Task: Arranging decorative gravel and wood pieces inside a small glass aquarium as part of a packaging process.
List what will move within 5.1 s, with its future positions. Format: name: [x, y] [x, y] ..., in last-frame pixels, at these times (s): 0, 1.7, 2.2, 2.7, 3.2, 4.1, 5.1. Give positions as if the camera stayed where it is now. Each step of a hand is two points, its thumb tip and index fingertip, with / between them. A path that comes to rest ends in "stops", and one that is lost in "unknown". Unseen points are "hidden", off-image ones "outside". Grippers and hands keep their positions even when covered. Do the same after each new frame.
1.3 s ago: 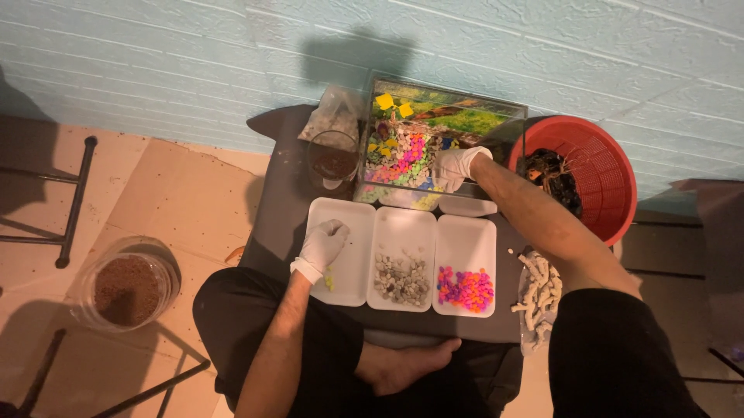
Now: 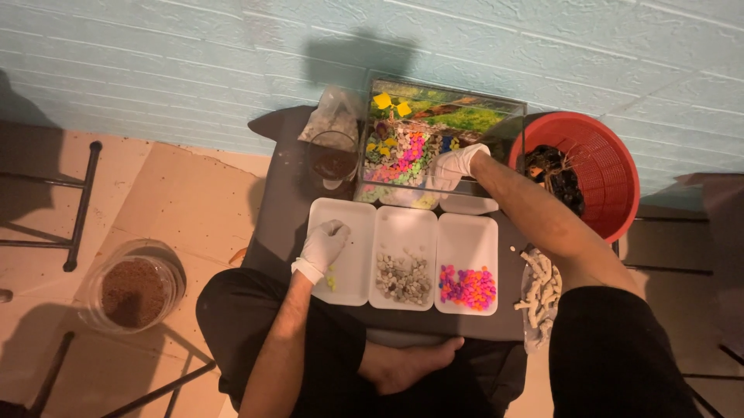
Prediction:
right hand: [436, 188]/[437, 192] [441, 183]/[444, 185] [457, 186]/[450, 189] [448, 181]/[447, 180] [444, 163]/[451, 170] [453, 155]/[458, 157] [462, 146]/[464, 151]

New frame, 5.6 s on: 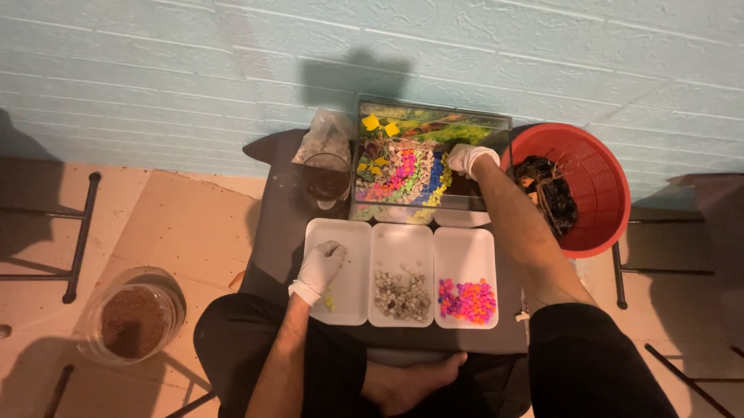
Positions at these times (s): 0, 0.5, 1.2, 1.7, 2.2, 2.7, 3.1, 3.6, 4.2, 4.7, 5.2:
right hand: [454, 159]/[457, 164] [457, 145]/[454, 149] [379, 261]/[373, 250] [321, 318]/[321, 309] [333, 320]/[323, 316] [332, 310]/[325, 311] [328, 306]/[325, 305] [330, 307]/[328, 308] [332, 309]/[330, 310] [326, 299]/[329, 303] [326, 294]/[330, 300]

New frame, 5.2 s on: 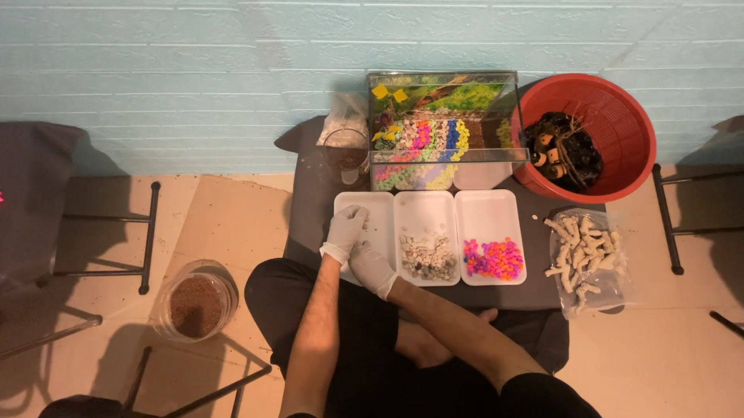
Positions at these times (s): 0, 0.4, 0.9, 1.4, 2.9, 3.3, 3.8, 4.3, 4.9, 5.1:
small bunch of yellow-green pebbles: hidden hidden hidden [383, 244] [377, 254] [430, 216] hidden hidden hidden hidden
left hand: [368, 213]/[372, 215] [368, 212]/[373, 214] [365, 212]/[369, 214] [356, 203]/[362, 208] [357, 206]/[363, 207] [359, 205]/[364, 206] [360, 209]/[367, 212] stops
right hand: [360, 253]/[363, 258] [359, 254]/[361, 257] [359, 252]/[361, 253] [382, 241]/[377, 235] [370, 248]/[373, 249] [427, 207]/[417, 207] [474, 119]/[464, 120] [455, 151]/[452, 150] [457, 160]/[453, 155] [462, 158]/[458, 155]

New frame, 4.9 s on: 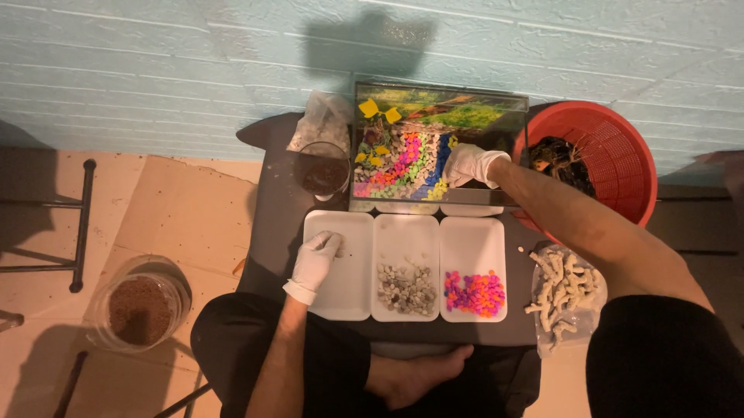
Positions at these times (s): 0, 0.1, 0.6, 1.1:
right hand: [446, 183]/[441, 176] [451, 179]/[446, 174] [453, 168]/[449, 162] [458, 173]/[452, 169]

